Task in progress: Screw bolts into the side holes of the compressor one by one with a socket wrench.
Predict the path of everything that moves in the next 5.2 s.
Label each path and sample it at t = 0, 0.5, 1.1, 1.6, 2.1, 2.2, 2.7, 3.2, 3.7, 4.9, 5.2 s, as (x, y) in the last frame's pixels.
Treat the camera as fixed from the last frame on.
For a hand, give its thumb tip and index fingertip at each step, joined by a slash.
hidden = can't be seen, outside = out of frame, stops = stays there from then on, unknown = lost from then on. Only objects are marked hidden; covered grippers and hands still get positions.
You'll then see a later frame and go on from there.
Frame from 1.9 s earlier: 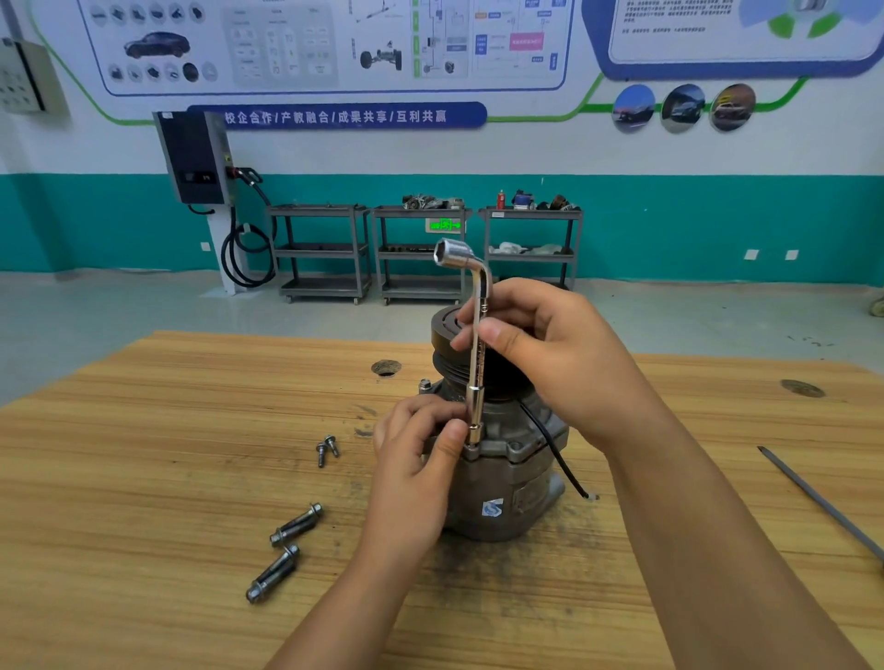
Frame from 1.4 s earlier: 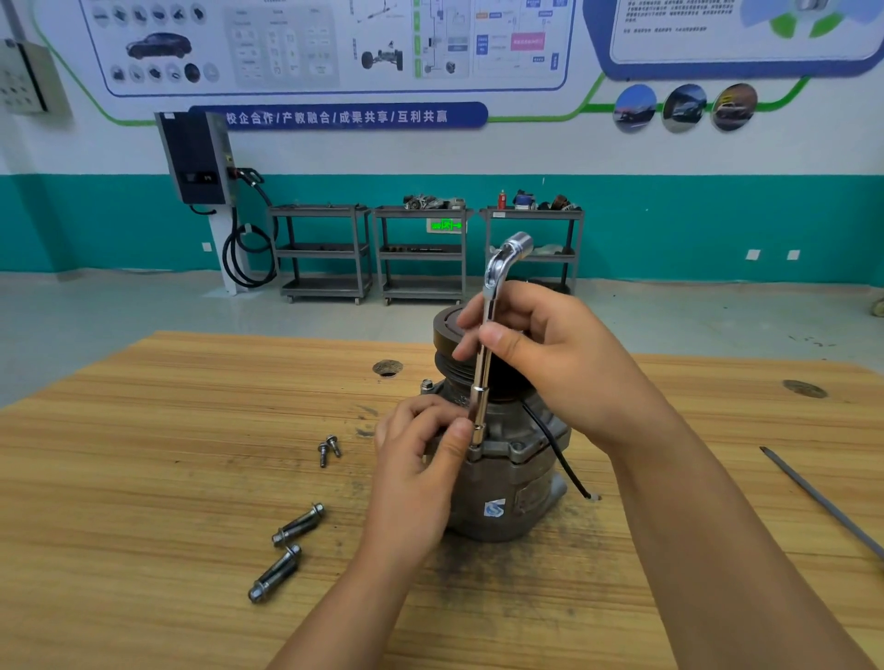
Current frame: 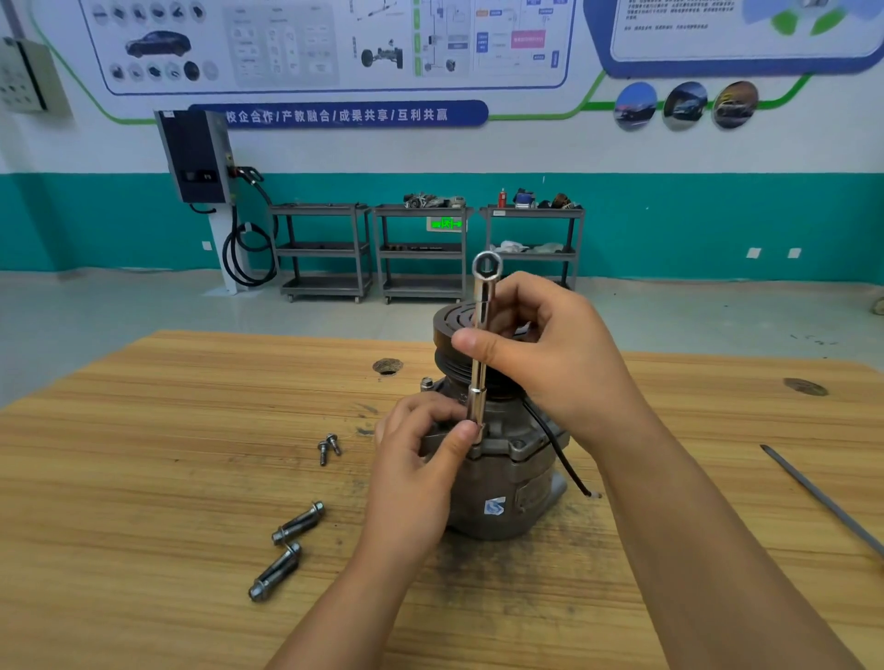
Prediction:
right hand: (448, 332)/(464, 321) (451, 326)/(461, 315) (473, 327)/(451, 310) (469, 324)/(459, 314) (458, 327)/(464, 310) (455, 326)/(471, 307) (451, 323)/(454, 319) (466, 326)/(453, 314) (463, 328)/(450, 312) (450, 242)/(487, 290) (429, 234)/(431, 257)

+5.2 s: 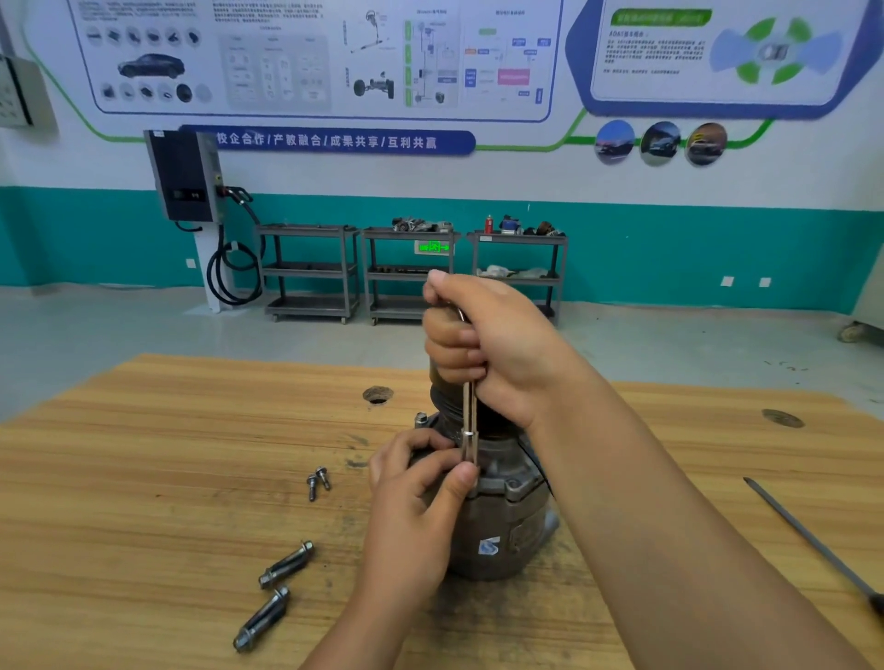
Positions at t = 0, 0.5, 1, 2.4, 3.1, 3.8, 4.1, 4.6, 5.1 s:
L-shaped chrome socket wrench: (470, 384) (472, 387) (565, 383) (553, 398) (518, 376) (478, 372) (471, 378) (474, 378) (458, 375)
short silver bolt: (312, 488) (312, 488) (312, 488) (443, 448) (455, 472) (455, 473) (451, 481) (453, 483) hidden
left hand: (475, 468)/(482, 463) (500, 490)/(430, 423) (470, 507)/(420, 412) (451, 455)/(440, 444) (465, 481)/(470, 462) (471, 477)/(460, 466) (473, 480)/(457, 473) (475, 477)/(463, 478) (460, 459)/(465, 456)
right hand: (429, 278)/(432, 302) (435, 321)/(441, 320) (549, 302)/(538, 354) (557, 301)/(533, 368) (497, 315)/(506, 322) (454, 357)/(461, 341) (443, 357)/(463, 340) (469, 357)/(440, 340) (431, 361)/(444, 356)

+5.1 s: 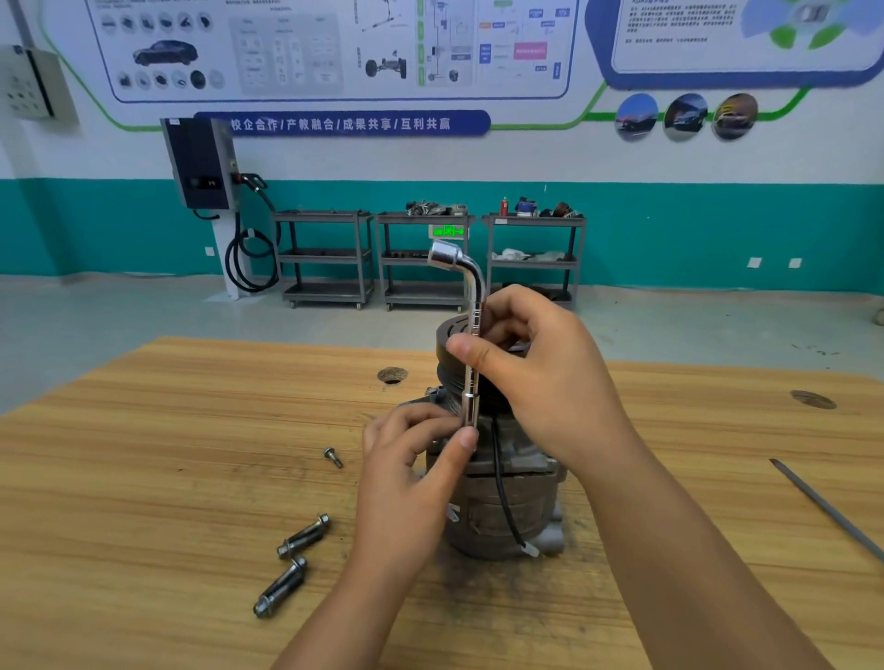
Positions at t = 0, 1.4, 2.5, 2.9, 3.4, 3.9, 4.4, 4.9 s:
left hand: (475, 431)/(480, 429) (462, 416)/(477, 415) (474, 430)/(476, 426) (476, 423)/(472, 427) (471, 432)/(476, 430) (460, 421)/(478, 423) (462, 414)/(479, 420) (483, 431)/(473, 423)
right hand: (445, 331)/(458, 327) (452, 343)/(459, 321) (451, 334)/(450, 325) (443, 342)/(445, 330) (457, 329)/(448, 324) (465, 333)/(450, 321) (454, 342)/(460, 332) (443, 343)/(460, 341)

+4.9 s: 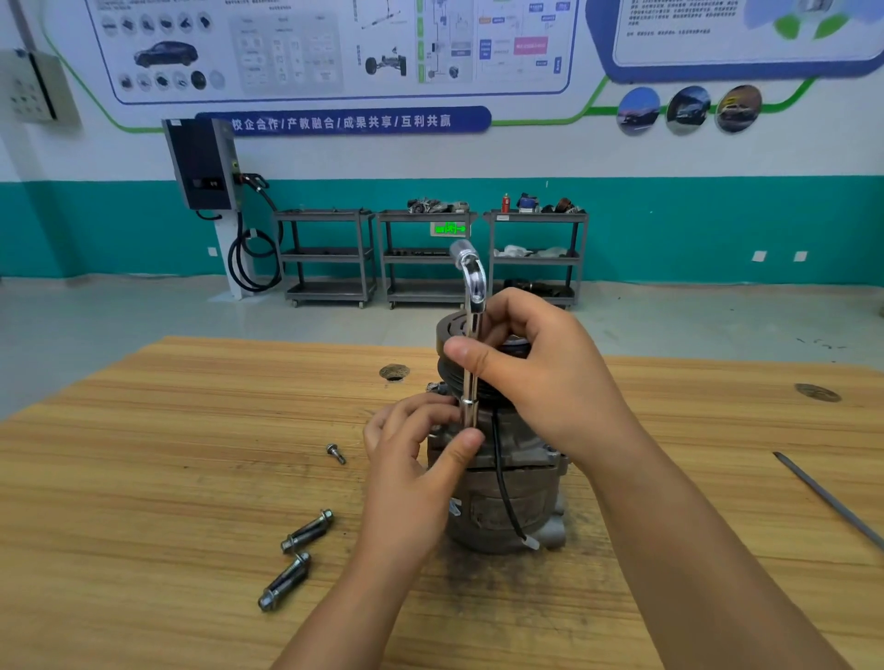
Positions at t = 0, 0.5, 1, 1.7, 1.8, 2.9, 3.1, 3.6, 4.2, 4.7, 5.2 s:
L-shaped chrome socket wrench: (471, 351) (472, 351) (474, 354) (473, 352) (473, 351) (468, 354) (467, 356) (476, 362) (631, 378) (614, 404) (614, 408)
short silver bolt: hidden hidden hidden hidden hidden hidden hidden hidden (467, 451) (428, 430) (422, 424)
left hand: (483, 425)/(473, 417) (469, 424)/(480, 422) (462, 417)/(482, 414) (481, 431)/(480, 424) (479, 430)/(482, 423) (463, 418)/(489, 435) (468, 423)/(490, 435) (526, 481)/(412, 363) (515, 483)/(404, 368) (460, 459)/(410, 373) (340, 423)/(332, 425)
right hand: (442, 337)/(459, 335) (456, 333)/(448, 311) (465, 336)/(450, 320) (444, 343)/(452, 337) (447, 340)/(453, 323) (439, 246)/(500, 300) (444, 248)/(487, 305) (443, 315)/(465, 346) (598, 314)/(579, 358) (562, 351)/(554, 392) (560, 360)/(563, 399)

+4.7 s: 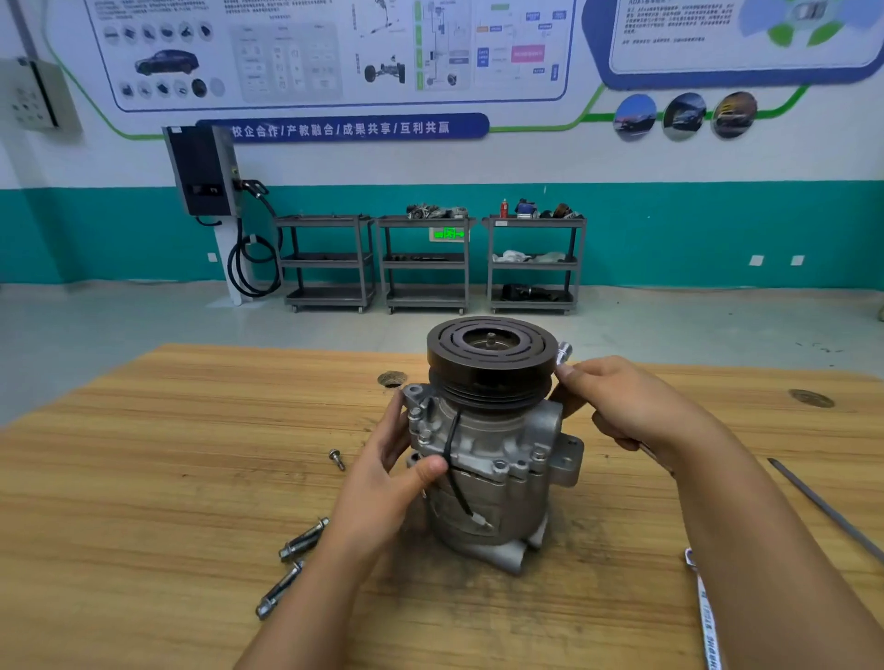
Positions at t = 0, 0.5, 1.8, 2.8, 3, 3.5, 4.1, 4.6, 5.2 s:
L-shaped chrome socket wrench: (608, 412) (608, 416) (614, 345) (506, 358) (503, 357) stops
short silver bolt: (337, 460) hidden (490, 445) (492, 458) (491, 460) (491, 461) (492, 462) hidden hidden
left hand: (456, 467)/(406, 382) (338, 431)/(330, 433) (494, 456)/(490, 448) (503, 464)/(486, 431) (500, 464)/(489, 433) (499, 464)/(491, 435) (503, 459)/(492, 432) (503, 460)/(496, 432) (501, 443)/(505, 443)
right hand: (556, 359)/(549, 400) (555, 369)/(557, 407) (595, 270)/(559, 286) (499, 304)/(502, 289) (494, 307)/(496, 295) (491, 335)/(480, 325) (464, 343)/(480, 329) (474, 345)/(481, 341) (467, 338)/(473, 346)

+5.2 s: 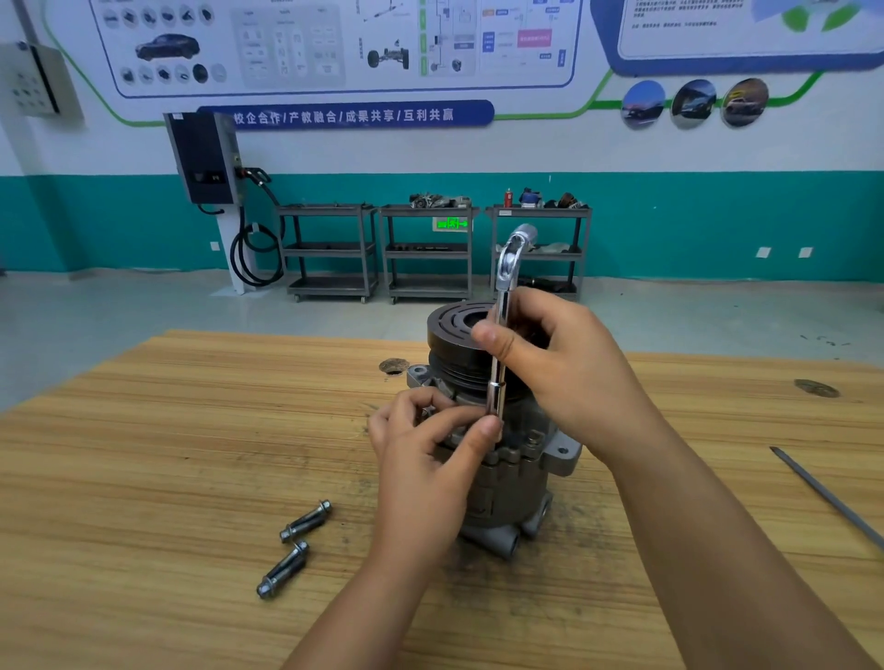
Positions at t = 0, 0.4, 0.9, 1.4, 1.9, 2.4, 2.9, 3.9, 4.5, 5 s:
right hand: (469, 319)/(474, 328) (467, 329)/(494, 334) (477, 333)/(465, 330) (488, 327)/(476, 330) (470, 331)/(485, 337) (479, 327)/(470, 331) (476, 333)/(476, 333) (465, 337)/(487, 339) (483, 336)/(474, 336) (466, 339)/(494, 341)

